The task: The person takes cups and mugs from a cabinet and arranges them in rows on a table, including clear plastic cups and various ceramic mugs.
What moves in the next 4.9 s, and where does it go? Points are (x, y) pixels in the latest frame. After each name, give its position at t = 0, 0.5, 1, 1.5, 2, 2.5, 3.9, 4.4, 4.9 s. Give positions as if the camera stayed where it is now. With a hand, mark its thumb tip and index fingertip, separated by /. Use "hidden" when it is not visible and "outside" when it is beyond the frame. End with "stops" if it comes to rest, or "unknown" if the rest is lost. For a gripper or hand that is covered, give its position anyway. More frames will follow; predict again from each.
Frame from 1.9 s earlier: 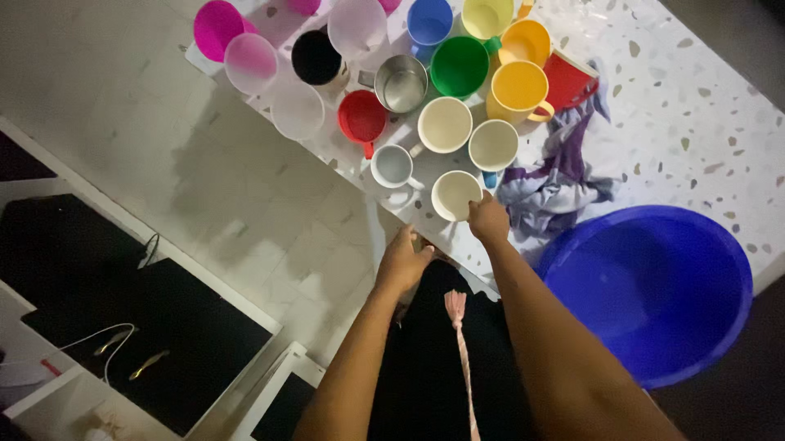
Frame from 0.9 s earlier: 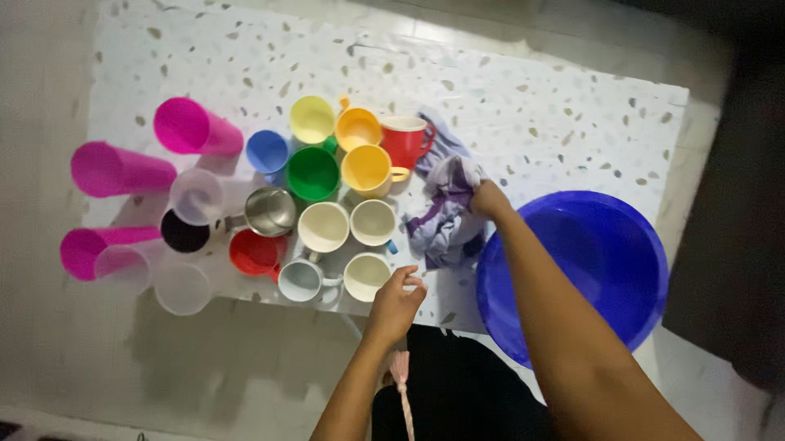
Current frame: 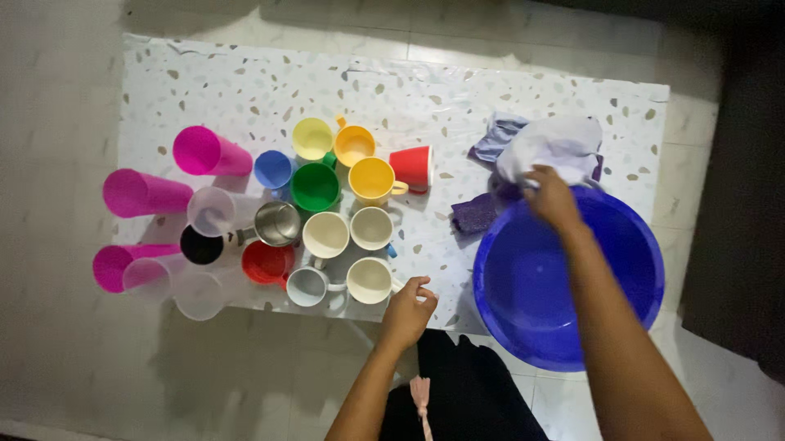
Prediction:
red mug with pale interior: (412, 168) (412, 168) (452, 154) (443, 152) (443, 152) (443, 152) hidden hidden hidden
large yellow-orange mug: (372, 179) (372, 179) (372, 179) (382, 172) (395, 170) (314, 233) stops
left hand: (436, 297)/(427, 279) (404, 304)/(397, 286) (387, 311)/(379, 295) (351, 276)/(342, 264) (306, 292)/(296, 280) (182, 362)/(167, 347) unknown
right hand: (528, 191)/(525, 178) (426, 177)/(418, 168) (447, 195)/(443, 179) (403, 207)/(387, 204) (400, 211)/(392, 194) (281, 313)/(265, 293) unknown

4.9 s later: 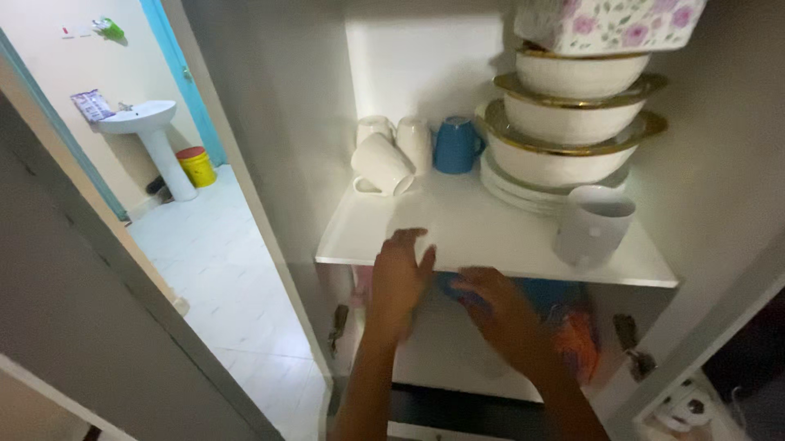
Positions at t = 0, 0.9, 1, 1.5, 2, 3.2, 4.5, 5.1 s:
cream ceramic mug: (383, 165) (405, 206) (408, 207) outside hidden hidden hidden hidden
left hand: (431, 250)/(420, 233) (410, 252)/(378, 242) (406, 249)/(376, 239) (607, 325)/(602, 318) unknown
right hand: (465, 304)/(457, 286) (401, 234)/(426, 209) (407, 230)/(435, 212) outside unknown

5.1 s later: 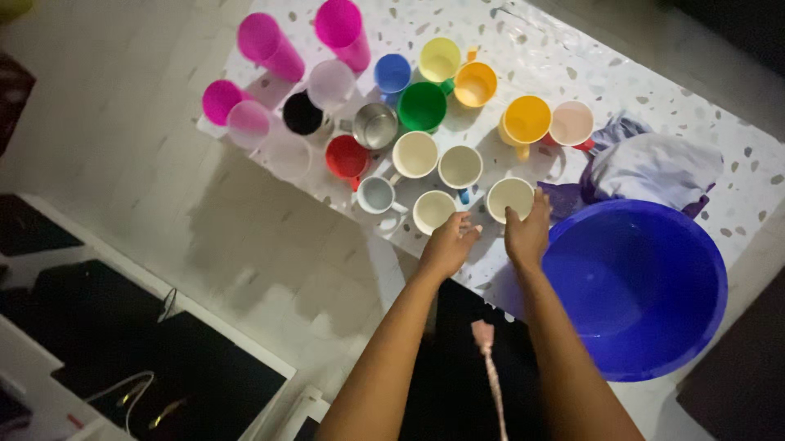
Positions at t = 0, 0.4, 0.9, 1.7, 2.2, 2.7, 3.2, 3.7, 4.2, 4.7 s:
cream ceramic mug: (510, 201) (528, 135) stops
left hand: (481, 229)/(468, 213) (402, 252)/(392, 225) outside/(144, 387) unknown
right hand: (509, 208)/(543, 190) (424, 244)/(427, 211) outside unknown

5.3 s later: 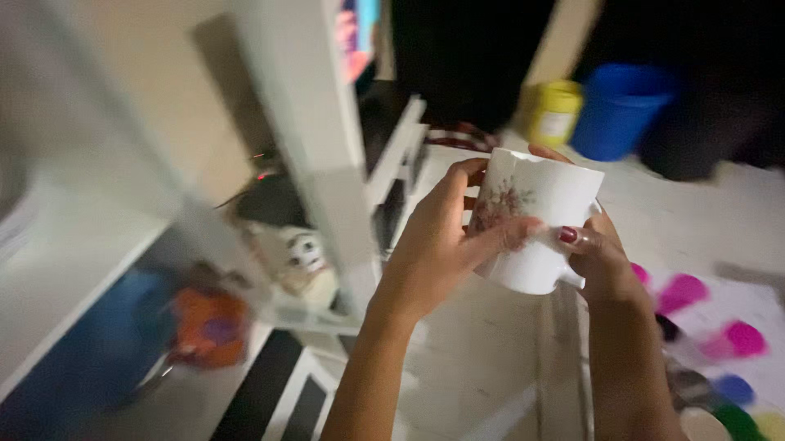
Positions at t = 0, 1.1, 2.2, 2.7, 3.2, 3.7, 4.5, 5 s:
white mug with floral print: (535, 222) outside outside (687, 440) (682, 433) (682, 433) (682, 433) hidden
left hand: (537, 226)/(495, 169) outside outside/(606, 418) outside/(598, 421) (605, 435)/(599, 415) (647, 400)/(645, 377) (752, 311)/(763, 282) (649, 234)/(642, 212)
right hand: (556, 236)/(542, 158) outside (597, 435)/outside (601, 437)/outside outside (662, 416)/(693, 411) (756, 312)/(780, 288) (666, 250)/(669, 223)

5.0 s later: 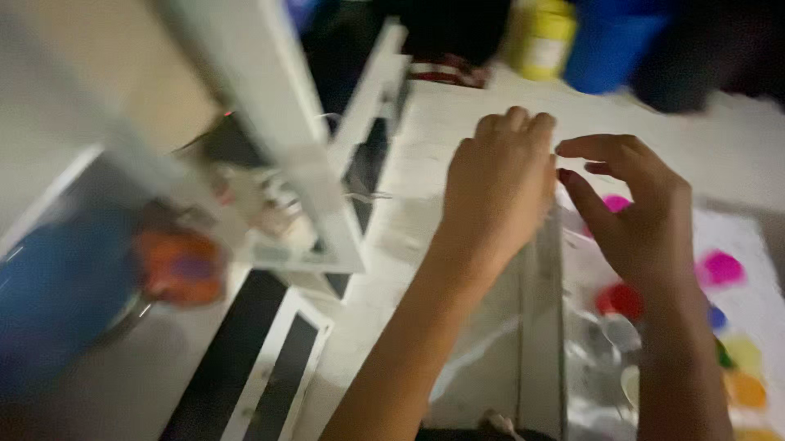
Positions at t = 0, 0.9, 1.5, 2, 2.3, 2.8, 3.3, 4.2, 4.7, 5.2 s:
blue mug with cream interior: hidden outside outside hidden hidden hidden hidden (372, 171) (464, 166) (504, 170)
left hand: (548, 160)/(543, 133) outside unknown
right hand: (561, 175)/(563, 142) (88, 194)/outside unknown

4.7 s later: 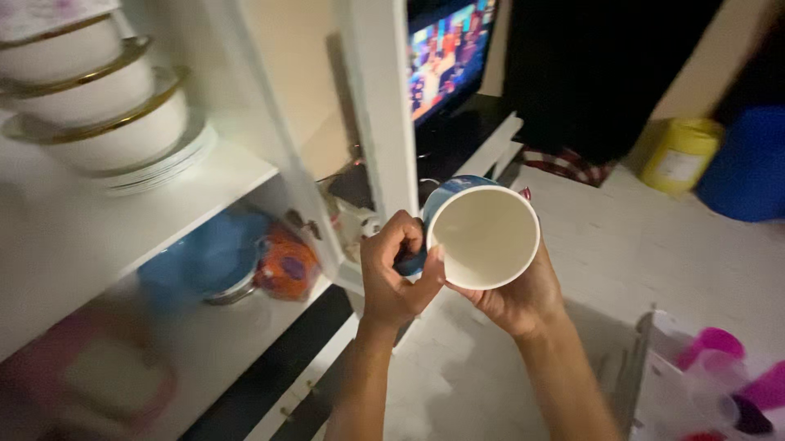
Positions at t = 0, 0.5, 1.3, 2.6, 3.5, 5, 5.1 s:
blue mug with cream interior: (481, 233) (533, 250) (636, 423) outside outside outside outside
left hand: (443, 249)/(415, 256) (466, 209)/(471, 242) (632, 291)/(596, 329) outside outside outside outside
right hand: (515, 213)/(455, 212) (585, 245)/(526, 234) (707, 401)/(714, 362) outside outside outside outside

